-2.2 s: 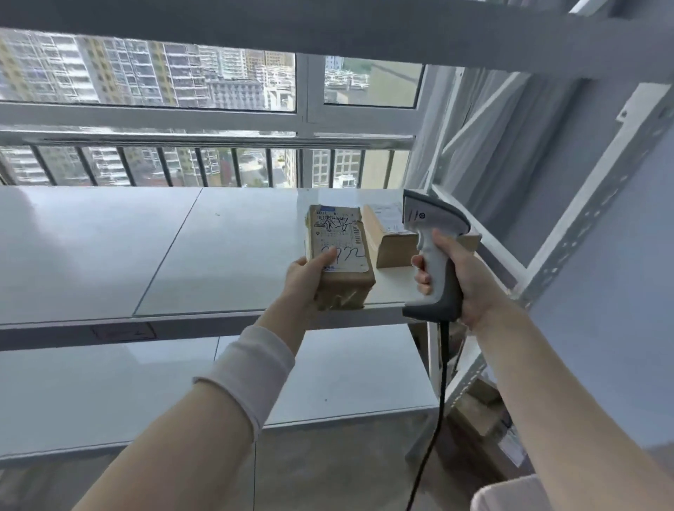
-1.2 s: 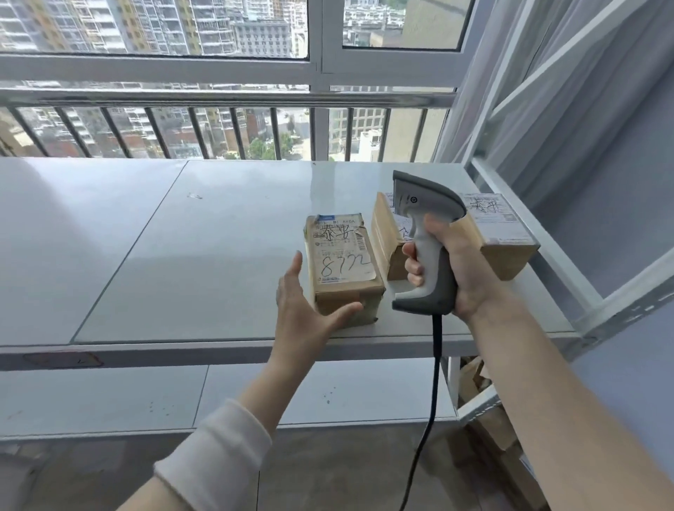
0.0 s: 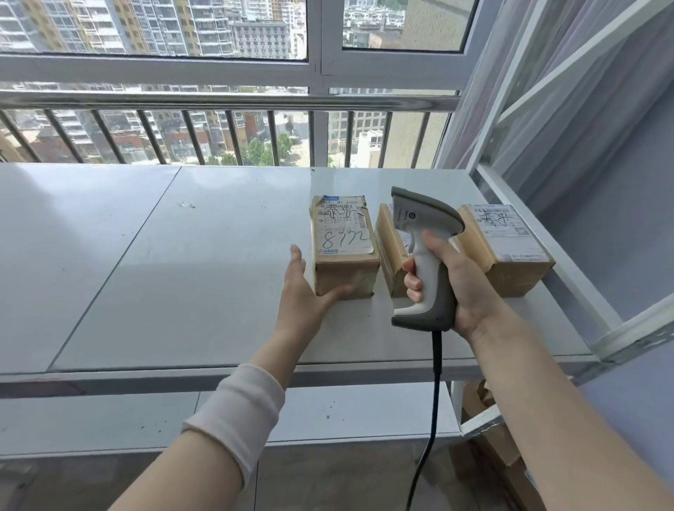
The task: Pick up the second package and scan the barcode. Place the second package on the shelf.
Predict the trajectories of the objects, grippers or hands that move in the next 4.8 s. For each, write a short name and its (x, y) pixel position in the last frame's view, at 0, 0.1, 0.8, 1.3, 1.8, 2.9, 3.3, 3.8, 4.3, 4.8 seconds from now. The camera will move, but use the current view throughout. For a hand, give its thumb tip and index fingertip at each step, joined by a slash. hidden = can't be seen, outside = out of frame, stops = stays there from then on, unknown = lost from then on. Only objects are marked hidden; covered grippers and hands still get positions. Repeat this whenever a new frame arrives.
gray corded barcode scanner: (430, 257) (423, 263) outside hidden hidden hidden hidden hidden hidden hidden
left hand: (355, 287)/(294, 246) (341, 293)/(281, 256) outside unknown
right hand: (416, 230)/(406, 260) (408, 234)/(398, 267) outside unknown

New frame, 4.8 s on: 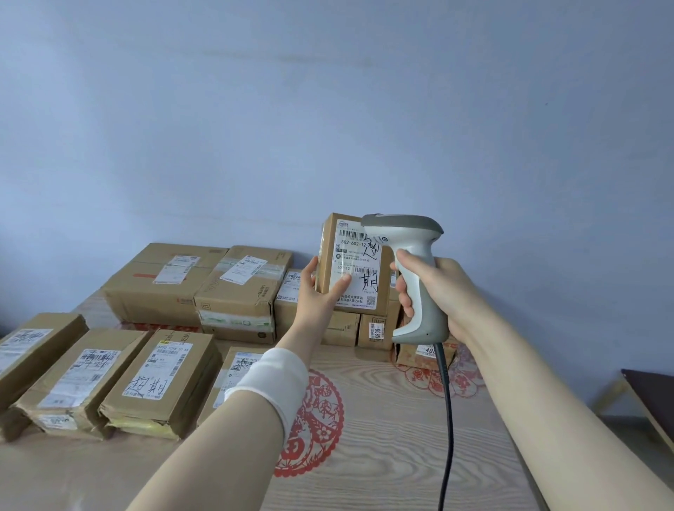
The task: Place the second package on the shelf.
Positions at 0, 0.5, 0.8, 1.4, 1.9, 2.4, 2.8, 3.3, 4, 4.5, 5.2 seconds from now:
gray corded barcode scanner: (413, 276) (412, 278) (413, 278) (411, 278) (318, 306) outside outside outside hidden hidden hidden
small cardboard box with barcode label and black handwriting: (355, 264) (352, 263) (353, 263) (345, 262) (246, 302) outside outside hidden hidden hidden hidden
left hand: (350, 276)/(321, 257) (348, 274)/(318, 257) (347, 274)/(318, 257) (341, 273)/(311, 258) (242, 314)/(215, 315) outside unknown
right hand: (393, 250)/(390, 268) (392, 252)/(391, 272) (393, 253)/(394, 273) (392, 251)/(390, 271) (297, 283)/(299, 318) outside outside unknown

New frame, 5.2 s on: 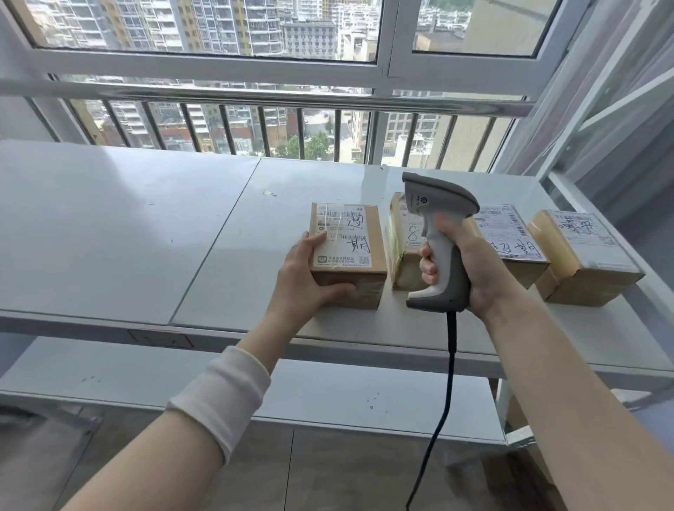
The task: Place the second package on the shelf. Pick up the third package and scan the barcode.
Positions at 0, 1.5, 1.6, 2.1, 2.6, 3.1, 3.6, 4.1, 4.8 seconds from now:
gray corded barcode scanner: (444, 241) outside outside hidden hidden hidden hidden hidden hidden
small cardboard box with barcode label and black handwriting: (348, 253) (337, 277) (337, 277) hidden hidden hidden hidden hidden hidden
left hand: (354, 289)/(325, 234) (471, 439)/(468, 432) outside unknown
right hand: (428, 215)/(424, 235) outside outside unknown

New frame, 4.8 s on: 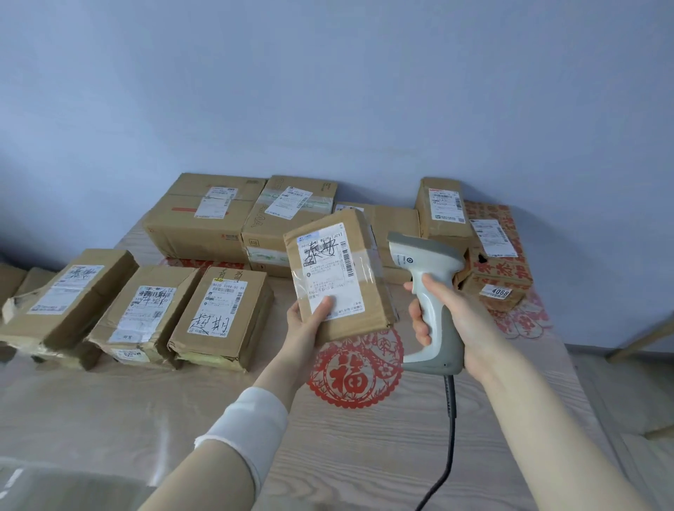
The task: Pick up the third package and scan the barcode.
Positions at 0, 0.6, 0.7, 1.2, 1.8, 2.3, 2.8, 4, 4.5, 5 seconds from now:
gray corded barcode scanner: (435, 302) (460, 283) (463, 275) (480, 232) (463, 240) (460, 248) (346, 290) hidden hidden hidden
taped cardboard box marked 5144: (339, 276) (371, 242) (371, 231) (376, 199) (366, 200) (358, 205) (235, 240) hidden hidden hidden
left hand: (338, 300)/(315, 300) (369, 271)/(322, 248) (370, 261)/(325, 238) (371, 229)/(322, 203) (357, 228)/(309, 202) (350, 233)/(304, 210) (223, 276)/(189, 268) unknown
right hand: (416, 275)/(402, 290) (436, 250)/(423, 270) (438, 239)/(425, 261) (454, 189)/(446, 220) (432, 197)/(434, 236) (434, 204)/(427, 236) (315, 253)/(319, 306) unknown

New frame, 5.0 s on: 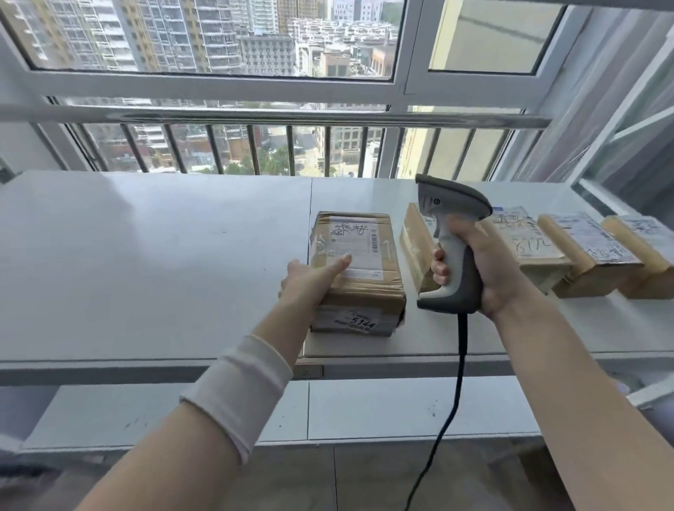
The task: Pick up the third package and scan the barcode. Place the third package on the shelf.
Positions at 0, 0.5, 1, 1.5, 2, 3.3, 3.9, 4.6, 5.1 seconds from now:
gray corded barcode scanner: (456, 243) (450, 238) (459, 236) (470, 242) outside hidden hidden hidden hidden
taped cardboard box marked 5144: (356, 271) (358, 262) (359, 237) (358, 238) (379, 274) stops
left hand: (354, 250)/(307, 264) (364, 299)/(348, 251) (364, 267)/(350, 225) (366, 271)/(347, 220) (532, 347)/(528, 331) unknown
right hand: (438, 217)/(437, 235) (435, 214)/(431, 232) (445, 213)/(443, 230) (456, 216)/(453, 235) (655, 359)/(650, 401) unknown

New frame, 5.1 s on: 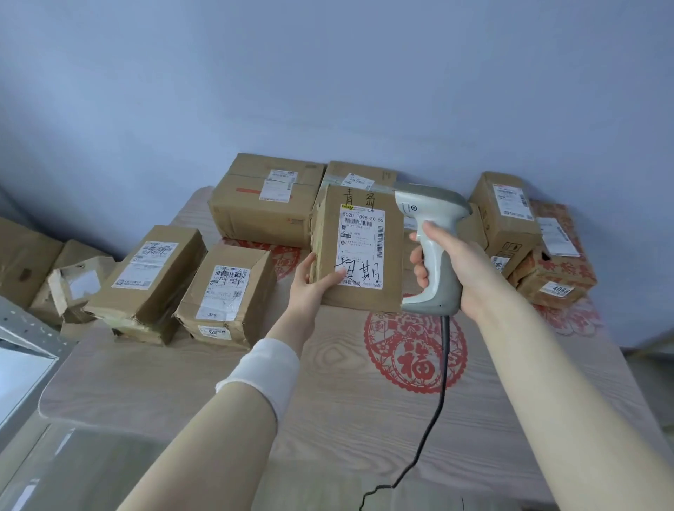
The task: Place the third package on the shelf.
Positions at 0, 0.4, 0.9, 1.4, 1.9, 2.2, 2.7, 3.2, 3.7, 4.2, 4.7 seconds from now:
gray corded barcode scanner: (436, 250) (467, 221) (492, 196) (496, 206) (501, 207) (493, 211) (247, 296) hidden hidden hidden hidden
larger cardboard box with yellow-cornered label: (358, 249) (377, 202) (392, 172) (395, 171) (392, 176) (383, 179) (148, 268) hidden hidden hidden hidden
left hand: (352, 274)/(321, 254) (366, 237)/(329, 205) (379, 214)/(337, 174) (387, 210)/(341, 174) (382, 215)/(337, 178) (373, 220)/(329, 182) (131, 327)/(104, 297) unknown
right hand: (418, 221)/(408, 239) (443, 182)/(433, 208) (465, 150)/(454, 185) (470, 161)/(463, 199) (477, 163)/(471, 198) (464, 165)/(456, 210) (220, 260)/(232, 322) unknown

